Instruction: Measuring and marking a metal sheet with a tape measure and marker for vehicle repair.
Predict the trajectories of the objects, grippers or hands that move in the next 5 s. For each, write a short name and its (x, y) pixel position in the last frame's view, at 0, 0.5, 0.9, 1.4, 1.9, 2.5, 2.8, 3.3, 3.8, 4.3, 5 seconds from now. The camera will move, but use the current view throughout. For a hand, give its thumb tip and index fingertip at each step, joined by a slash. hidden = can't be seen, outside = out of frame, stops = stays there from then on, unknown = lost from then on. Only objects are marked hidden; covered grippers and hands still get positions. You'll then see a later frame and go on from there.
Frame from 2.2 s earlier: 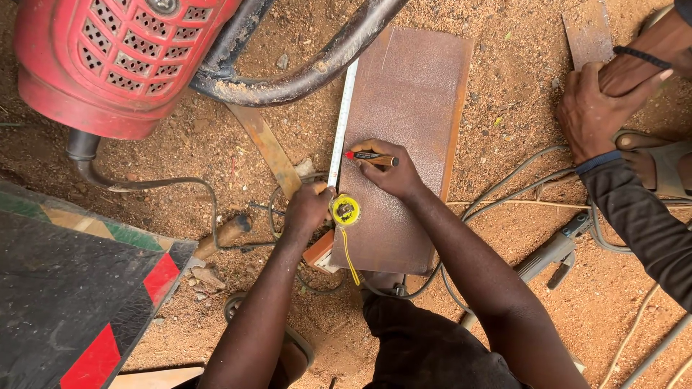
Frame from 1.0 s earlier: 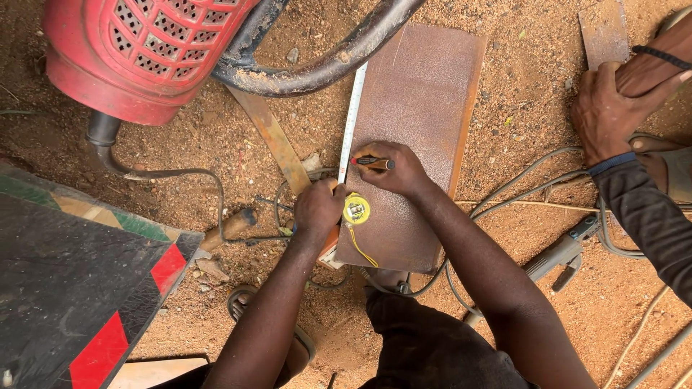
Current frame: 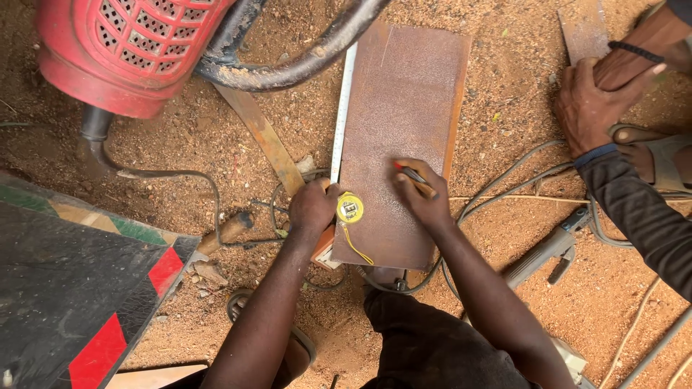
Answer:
yellow tape measure: (348, 207) (341, 223) (308, 287) outside outside outside outside hidden outside outside (55, 212)
red-tipped marker: (414, 178) (472, 238) (556, 276) outside outside outside hidden hidden outside outside outside
left hand: (336, 186)/(331, 190) (330, 195)/(325, 185) (328, 260)/(336, 267) outside outside outside outside outside outside outside outside
right hand: (398, 176)/(399, 163) (462, 228)/(473, 212) (535, 270)/(544, 246) outside outside outside unknown

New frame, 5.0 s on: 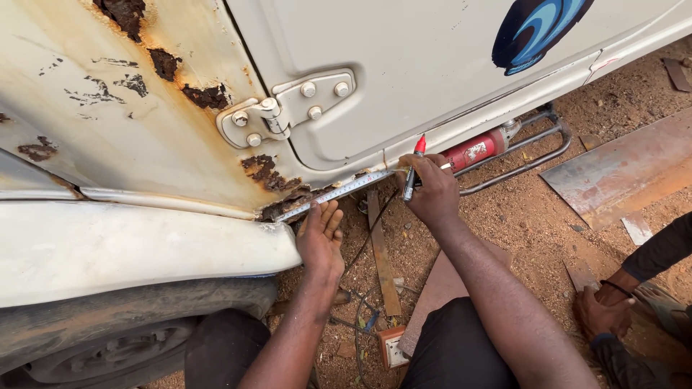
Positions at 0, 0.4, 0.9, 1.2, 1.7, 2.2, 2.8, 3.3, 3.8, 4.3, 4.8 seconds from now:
yellow tape measure: (414, 178) (416, 187) (422, 183) (413, 189) (334, 276) (365, 228) (406, 197) (403, 190) (404, 186) (397, 197) (398, 204)
red-tipped marker: (413, 170) (415, 177) (434, 175) (422, 184) (356, 237) (382, 206) (417, 180) (409, 182) (409, 181) (393, 187) (391, 192)
left hand: (314, 208)/(326, 204) (314, 209)/(326, 206) (308, 208)/(314, 203) (301, 208)/(311, 200) (325, 251)/(329, 250) (294, 232)/(308, 224) (287, 221)/(288, 205) (285, 206)/(292, 205) (288, 204)/(297, 202) (286, 201)/(295, 202) (285, 199)/(291, 200)
right hand: (398, 169)/(405, 158) (399, 181)/(404, 169) (413, 178)/(421, 166) (400, 185)/(410, 173) (333, 252)/(341, 221) (360, 217)/(369, 194) (397, 189)/(407, 166) (388, 185)/(399, 170) (388, 180)/(399, 170) (380, 183)/(385, 171) (391, 196)/(384, 180)

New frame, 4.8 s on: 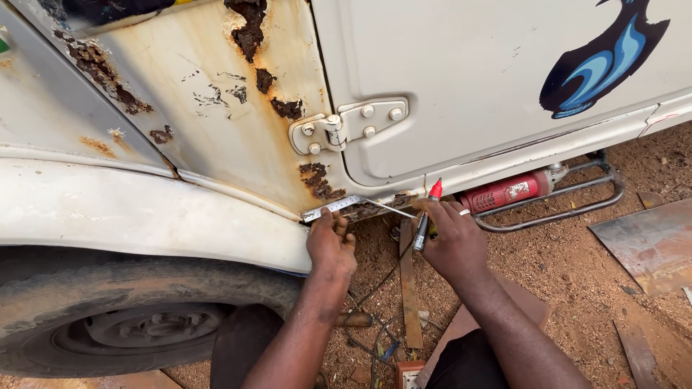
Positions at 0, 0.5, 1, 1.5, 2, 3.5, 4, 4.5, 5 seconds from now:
right hand: (426, 220)/(420, 203) (415, 221)/(417, 204) (416, 221)/(418, 203) (416, 221)/(417, 203) (414, 220)/(416, 203) (417, 220)/(413, 201) (411, 219)/(413, 201) stops

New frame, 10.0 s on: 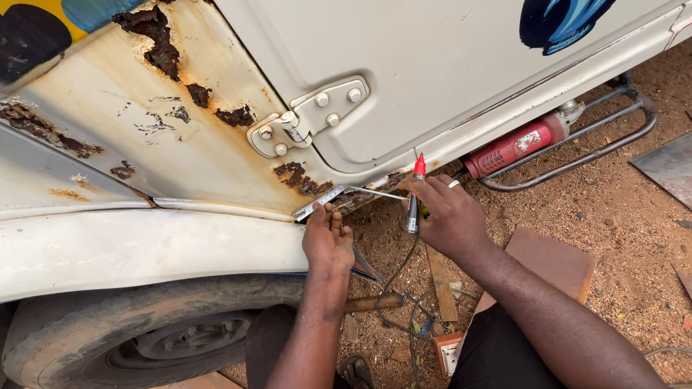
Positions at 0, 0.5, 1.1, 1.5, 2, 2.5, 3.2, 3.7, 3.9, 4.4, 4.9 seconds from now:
yellow tape measure: (424, 211) (421, 211) (424, 210) (426, 209) (567, 307) outside (549, 382) (524, 352) (505, 363) stops
red-tipped marker: (415, 196) (413, 195) (415, 195) (415, 194) (569, 272) (554, 382) (549, 361) (531, 336) (511, 342) (505, 337) (501, 338)
rusty rectangular metal sheet: (530, 283) (530, 283) (530, 283) (530, 283) (530, 283) (497, 257) (492, 242) (480, 249) (480, 243) (473, 245) (470, 241)
left hand: (316, 209)/(324, 205) (314, 206)/(322, 205) (317, 209)/(324, 209) (319, 209)/(324, 207) (437, 249)/(441, 254) (434, 304)/(427, 293) (427, 276)/(429, 275) (411, 269)/(415, 264) (411, 265)/(412, 261) (421, 294)/(409, 296) (415, 278)/(416, 277)
right hand: (404, 202)/(405, 181) (403, 203)/(403, 182) (406, 203)/(405, 182) (414, 207)/(403, 180) (546, 283)/(547, 260) (535, 374)/(538, 366) (533, 362)/(533, 350) (520, 338)/(523, 329) (503, 347)/(508, 336) (497, 345)/(501, 332) (497, 342)/(499, 333)

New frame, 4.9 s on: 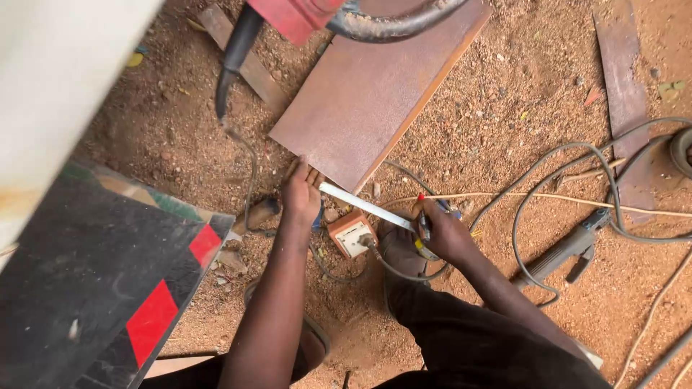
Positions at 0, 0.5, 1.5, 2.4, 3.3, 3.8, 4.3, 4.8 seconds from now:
yellow tape measure: (425, 247) (416, 253) (412, 245) (410, 245) (399, 235) (385, 218) (377, 205) (376, 200)
red-tipped marker: (423, 218) (419, 221) (412, 215) (409, 218) (399, 207) (394, 195) (391, 188) (391, 187)
left hand: (305, 161)/(308, 154) (328, 181)/(310, 152) (349, 189)/(319, 160) (350, 185)/(317, 167) (347, 185)/(323, 171) (349, 185)/(313, 175) (353, 187)/(319, 173) (353, 186)/(328, 172)
right hand: (418, 226)/(421, 212) (404, 230)/(411, 223) (398, 223)/(407, 212) (397, 223)/(403, 214) (386, 216)/(390, 201) (379, 200)/(383, 178) (377, 194)/(378, 178) (376, 191)/(377, 177)

